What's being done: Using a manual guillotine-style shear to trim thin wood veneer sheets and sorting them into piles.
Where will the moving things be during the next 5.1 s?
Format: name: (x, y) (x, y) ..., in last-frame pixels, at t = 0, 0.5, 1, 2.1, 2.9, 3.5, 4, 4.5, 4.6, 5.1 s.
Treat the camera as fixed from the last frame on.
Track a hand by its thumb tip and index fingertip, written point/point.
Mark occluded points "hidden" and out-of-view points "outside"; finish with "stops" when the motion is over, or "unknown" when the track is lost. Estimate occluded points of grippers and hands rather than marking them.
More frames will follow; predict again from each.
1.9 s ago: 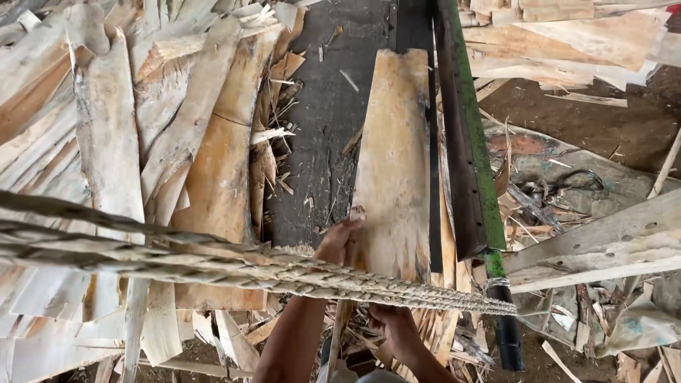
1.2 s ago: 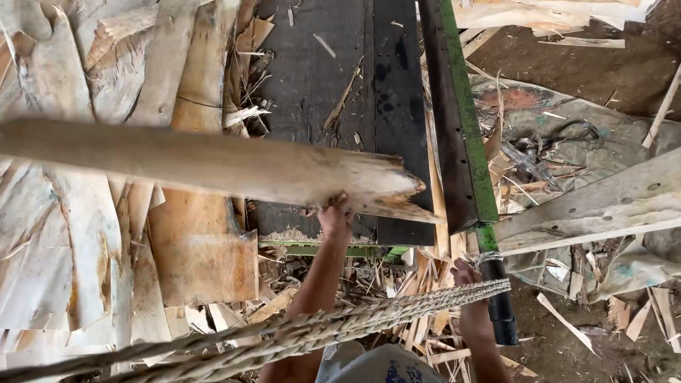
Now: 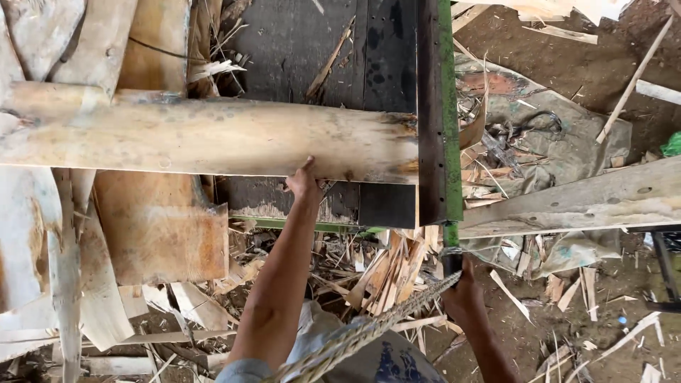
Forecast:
green shear blade lever with black handle: (439, 138) (467, 117) (431, 136) (452, 150) (452, 150) (452, 150) (451, 152) (445, 144) (455, 134) (430, 157)
wide tan veneer sheet: (213, 136) (214, 159) (201, 139) (215, 230) (299, 190) (236, 174) (197, 162) (218, 132) (216, 129) (214, 154)
left hand: (311, 155)/(300, 171) (311, 163)/(294, 174) (303, 162)/(295, 163) (254, 250)/(247, 245) (280, 208)/(274, 204) (288, 219)/(288, 214) (289, 190)/(268, 190) (301, 163)/(277, 161) (299, 163)/(275, 163) (289, 170)/(277, 172)
right hand: (445, 282)/(457, 259) (490, 275)/(500, 256) (426, 285)/(439, 266) (386, 330)/(399, 279) (394, 302)/(388, 305) (464, 256)/(450, 245) (449, 296)/(456, 267) (441, 286)/(460, 256) (461, 285)/(479, 252) (423, 284)/(435, 267)

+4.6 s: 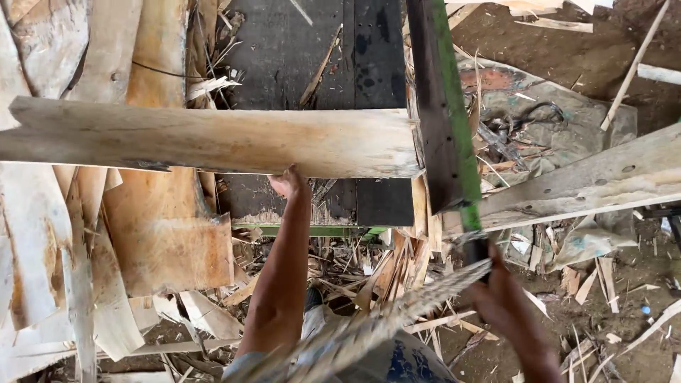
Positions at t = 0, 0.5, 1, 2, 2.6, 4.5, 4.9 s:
green shear blade lever with black handle: (445, 122) (426, 149) (442, 137) (439, 126) stops
wide tan veneer sheet: (213, 138) (211, 165) (213, 177) (202, 238) (174, 243) (318, 185) (318, 181)
left hand: (296, 165)/(273, 167) (287, 173)/(276, 176) (283, 193)/(263, 189) (248, 241)/(245, 240) (249, 254)/(248, 240) (329, 283)/(315, 262) (328, 269)/(321, 259)
right hand: (462, 272)/(478, 239) (428, 277)/(439, 259) (463, 284)/(467, 266) (423, 283)/(417, 270) (424, 272)/(426, 272) (415, 278)/(392, 284) (380, 290)/(379, 285)

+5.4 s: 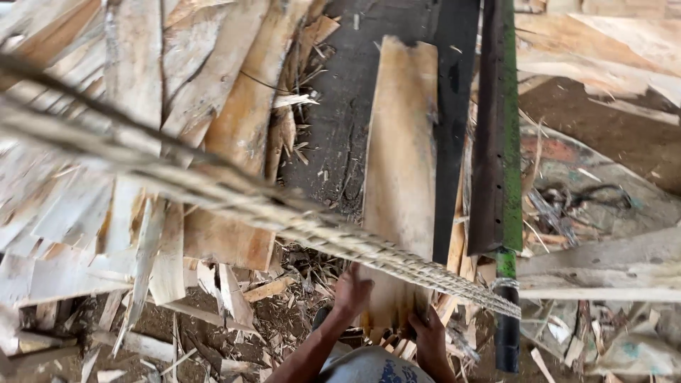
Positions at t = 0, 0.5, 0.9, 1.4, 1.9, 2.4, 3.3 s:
wide tan veneer sheet: (402, 181) (239, 147) outside outside stops
long pale veneer sheet with ragged ends: (133, 96) (133, 96) (133, 96) (133, 96) (133, 96) (133, 96) (192, 139)
narrow pointed veneer strip: (147, 245) (147, 245) (147, 245) (147, 245) (165, 237) (189, 205) (201, 196)
left hand: (368, 280)/(360, 259) (316, 284)/(302, 264) (97, 285)/(96, 269) (145, 267)/(137, 256) (178, 262)/(163, 243) (183, 242)/(160, 224) (168, 276)/(180, 256)
right hand: (410, 313)/(412, 301) (382, 271)/(381, 254) (201, 230)/(204, 213) (184, 253)/(183, 246) (220, 253)/(224, 246) (192, 209)/(202, 195) (224, 175)/(239, 177)

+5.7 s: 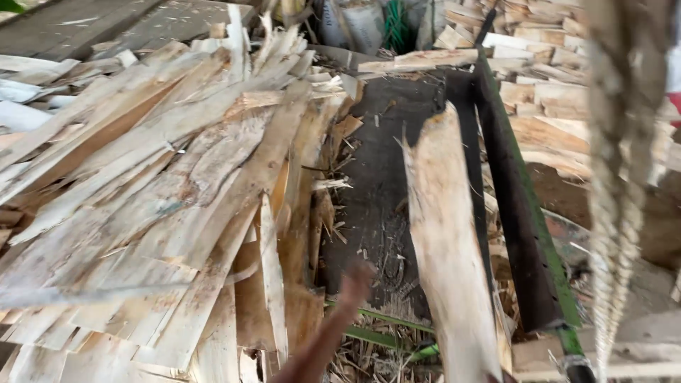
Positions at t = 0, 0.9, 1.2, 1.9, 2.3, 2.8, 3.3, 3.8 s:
green shear blade lever with black handle: (527, 223) (572, 228) (567, 228) (555, 227) (541, 231) (530, 229) (505, 232) (535, 236)
long pale veneer sheet with ragged ends: (447, 245) (501, 264) (504, 260) (502, 240) (496, 244) (486, 233) (482, 220) (474, 241)
thin curled grey veneer sliver: (106, 293) (263, 287) stops
left hand: (364, 266)/(368, 265) (474, 381)/(452, 360) (478, 369)/(470, 354) (483, 345)/(476, 331) (473, 337)/(469, 324) (467, 328)/(459, 313) (465, 315)/(464, 306) (442, 343)/(436, 330)
right hand: (491, 370)/(491, 361) outside/(604, 359) outside/(605, 362) outside/(604, 361) outside/(586, 366) outside/(568, 364) outside/(536, 375) outside

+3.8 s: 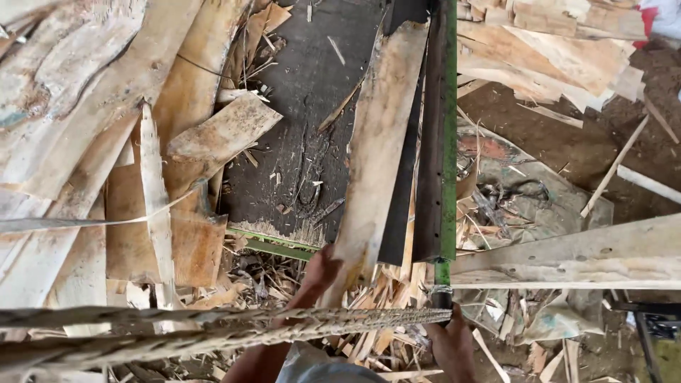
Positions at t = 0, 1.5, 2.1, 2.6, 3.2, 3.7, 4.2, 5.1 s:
green shear blade lever with black handle: (439, 170) (466, 176) (448, 173) (433, 182) (450, 172) (450, 179) (452, 179) (456, 181)
long pale veneer sheet with ragged ends: (375, 170) (385, 192) (390, 173) (394, 161) (389, 159) (384, 152) (332, 122) (218, 154)
left hand: (339, 262)/(337, 250) (359, 262)/(347, 230) (365, 243)/(355, 214) (368, 235)/(360, 211) (369, 222)/(359, 210) (368, 200)/(364, 195) (356, 185)/(353, 183) (332, 195)/(310, 206)
right hand: (423, 316)/(435, 309) (447, 327)/(464, 302) (433, 313)/(450, 297) (415, 312)/(424, 304) (441, 319)/(448, 302) (442, 322)/(450, 301) (443, 320)/(455, 302) (446, 319)/(459, 300)

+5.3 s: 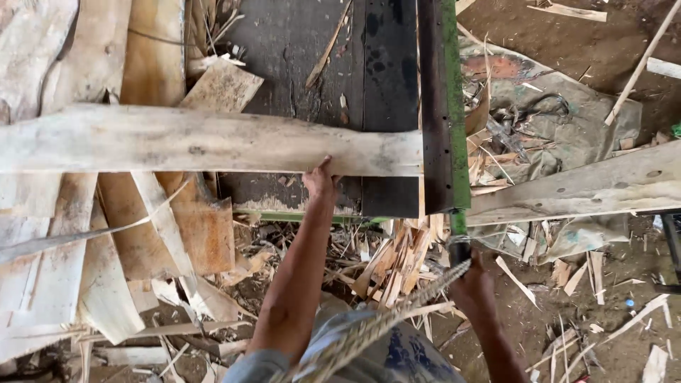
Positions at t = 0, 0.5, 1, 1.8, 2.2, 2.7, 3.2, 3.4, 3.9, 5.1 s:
green shear blade lever with black handle: (445, 128) (475, 109) (442, 120) (453, 120) (455, 119) (455, 118) (451, 115) (452, 117) (447, 120) (463, 112)
long pale veneer sheet with ragged ends: (202, 140) (213, 135) (200, 130) (344, 167) (321, 168) (237, 141) (233, 128) (157, 136) (194, 104) (254, 86)
left hand: (330, 155)/(321, 166) (330, 149)/(316, 158) (329, 147)/(326, 149) (318, 197)/(316, 199) (303, 199)/(300, 197) (280, 201)/(279, 199) (251, 135)/(259, 133) (195, 156)/(203, 146) (253, 125)/(238, 128) (255, 102)/(255, 101)
right hand: (454, 272)/(464, 247) (499, 264)/(512, 240) (446, 273)/(449, 255) (448, 276)/(468, 253) (449, 278)/(465, 264) (451, 272)/(466, 256) (455, 275)/(469, 257) (459, 276)/(474, 255) (456, 267)/(465, 249) (473, 273)/(479, 261)

